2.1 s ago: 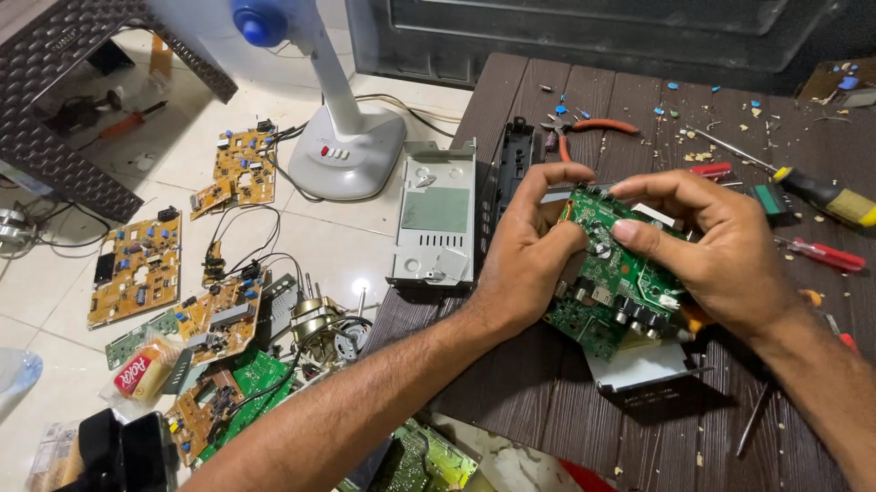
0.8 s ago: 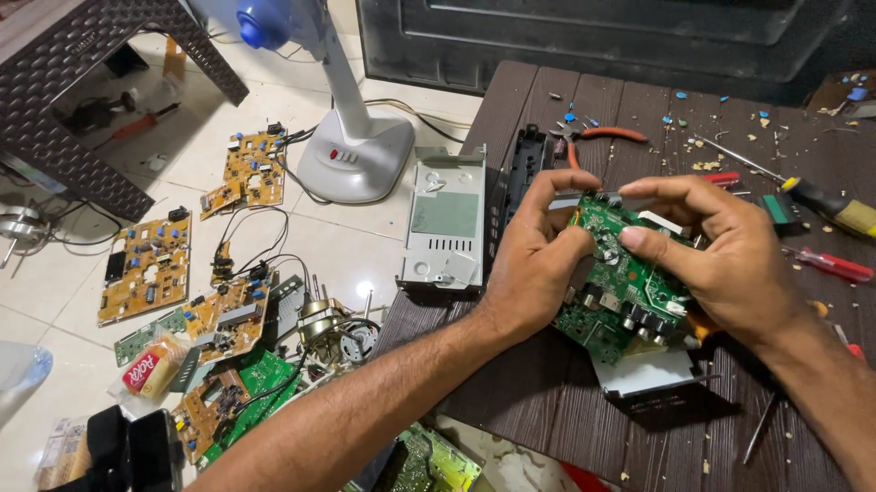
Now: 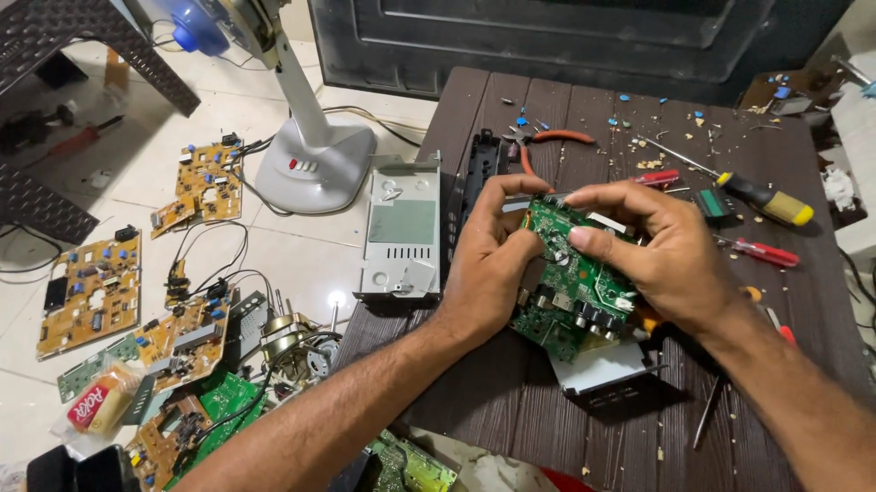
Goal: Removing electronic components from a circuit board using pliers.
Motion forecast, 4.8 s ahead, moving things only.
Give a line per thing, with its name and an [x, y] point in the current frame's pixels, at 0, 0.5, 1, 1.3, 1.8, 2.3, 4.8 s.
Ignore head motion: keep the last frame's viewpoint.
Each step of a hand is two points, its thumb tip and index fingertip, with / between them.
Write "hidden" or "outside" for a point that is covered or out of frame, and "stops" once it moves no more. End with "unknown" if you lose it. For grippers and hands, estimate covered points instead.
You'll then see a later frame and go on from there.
green circuit board with connectors: [579, 268] [585, 266] [612, 252] [631, 258] [606, 206] [620, 197] [685, 370]
left hand: [530, 244]/[540, 190] [537, 246]/[547, 187] [564, 242]/[565, 165] [578, 246]/[563, 163] [561, 212]/[516, 136] [572, 212]/[533, 128] [627, 384]/[618, 291]
right hand: [579, 246]/[568, 205] [584, 245]/[575, 200] [604, 227]/[605, 177] [662, 180]/[650, 149] [794, 430]/[760, 395] unknown

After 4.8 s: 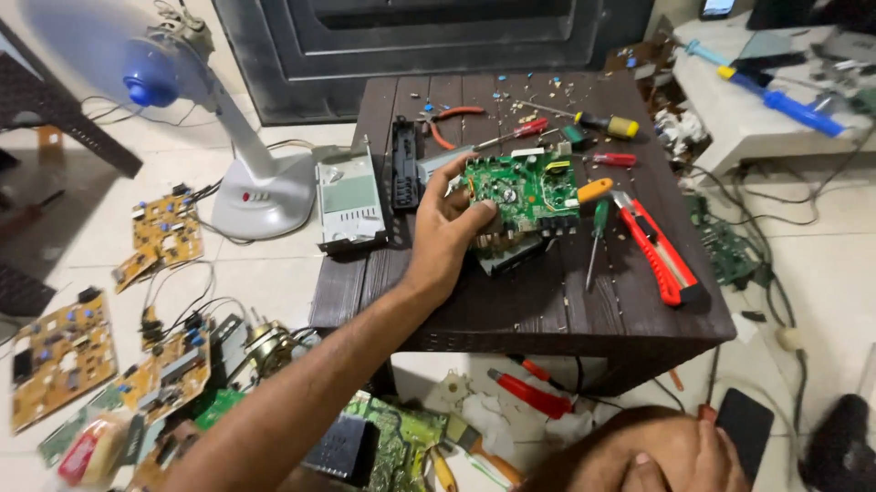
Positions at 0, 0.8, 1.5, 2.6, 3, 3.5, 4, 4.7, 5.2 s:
green circuit board with connectors: [523, 194] [529, 179] [496, 176] [492, 166] [488, 161] [480, 142] [474, 151] [463, 139] [464, 140]
red utility knife: [656, 249] [656, 249] [679, 217] [542, 131] [557, 128] [539, 136] [529, 130] [495, 149] [489, 135]
left hand: [489, 212]/[473, 158] [492, 201]/[478, 130] [457, 200]/[444, 135] [417, 152]/[432, 118] [404, 135]/[435, 118] [406, 106]/[462, 109] [407, 109]/[471, 78] [389, 125]/[442, 107] [407, 123]/[457, 92]
right hand: [643, 457]/[698, 424] [693, 331]/[710, 299] [679, 236]/[705, 196] [534, 138]/[536, 127] [543, 138]/[546, 126] [526, 169]/[532, 147] [533, 164]/[535, 147] [509, 186]/[508, 147] [512, 169]/[514, 134]

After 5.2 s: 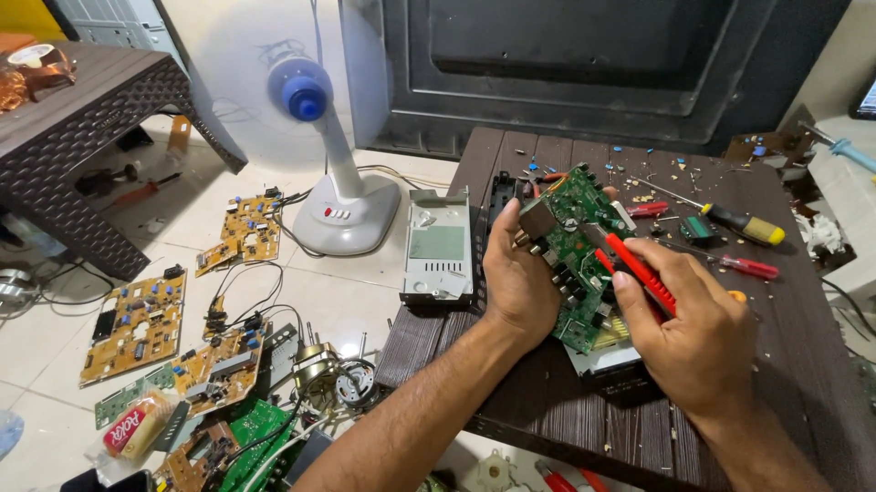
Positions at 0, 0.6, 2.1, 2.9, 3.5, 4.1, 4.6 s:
green circuit board with connectors: [576, 235] [577, 235] [580, 239] [583, 239] [583, 239] [591, 233] [616, 238]
red utility knife: [632, 268] [631, 269] [634, 270] [633, 268] [633, 268] [639, 271] [667, 267]
left hand: [515, 205]/[579, 182] [509, 209]/[557, 208] [515, 211]/[563, 213] [523, 212]/[583, 203] [518, 211]/[571, 211] [526, 202]/[563, 211] [551, 200]/[602, 208]
right hand: [627, 277]/[639, 240] [625, 276]/[637, 240] [626, 276]/[638, 239] [625, 277]/[634, 241] [625, 280]/[630, 243] [631, 284]/[633, 246] [655, 281]/[662, 243]

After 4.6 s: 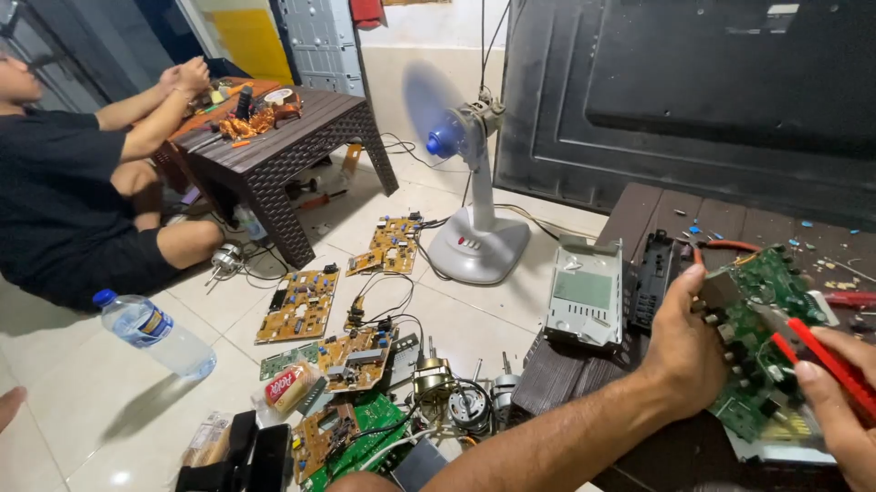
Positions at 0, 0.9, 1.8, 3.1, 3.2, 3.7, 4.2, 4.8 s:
green circuit board with connectors: [766, 317] [728, 309] stops
red utility knife: [825, 361] [796, 357] [793, 360] [795, 356] [794, 357] [796, 359] [804, 358] [794, 361]
left hand: [692, 266]/[752, 284] [662, 270]/[724, 276] [658, 269]/[722, 278] [662, 270]/[732, 277] [662, 273]/[724, 279] stops
right hand: [808, 373]/[821, 333] [783, 366]/[798, 328] [783, 368]/[794, 327] [785, 365]/[798, 328] [783, 364]/[797, 326] [783, 365]/[798, 329] [795, 363]/[812, 328] [782, 369]/[795, 331]

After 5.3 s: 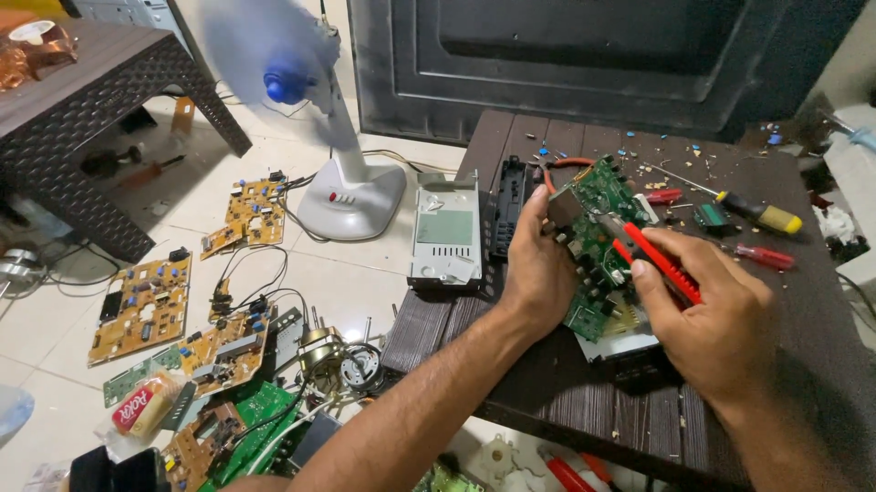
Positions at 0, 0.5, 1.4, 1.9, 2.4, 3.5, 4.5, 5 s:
green circuit board with connectors: [598, 223] [597, 224] [595, 224] [598, 224] [598, 225] [597, 223] [616, 212] [623, 217]
red utility knife: [656, 258] [650, 260] [656, 260] [658, 257] [651, 260] [663, 258] [684, 252] [677, 254]
left hand: [538, 191]/[591, 188] [536, 192]/[588, 190] [534, 193]/[588, 189] [537, 193]/[588, 185] [536, 193]/[590, 192] [536, 191]/[590, 191] [559, 193]/[596, 187] [565, 197]/[601, 202]
right hand: [647, 265]/[655, 229] [641, 267]/[651, 230] [645, 266]/[657, 229] [647, 266]/[656, 228] [644, 264]/[654, 231] [652, 266]/[664, 226] [672, 255]/[688, 223] [671, 255]/[686, 225]

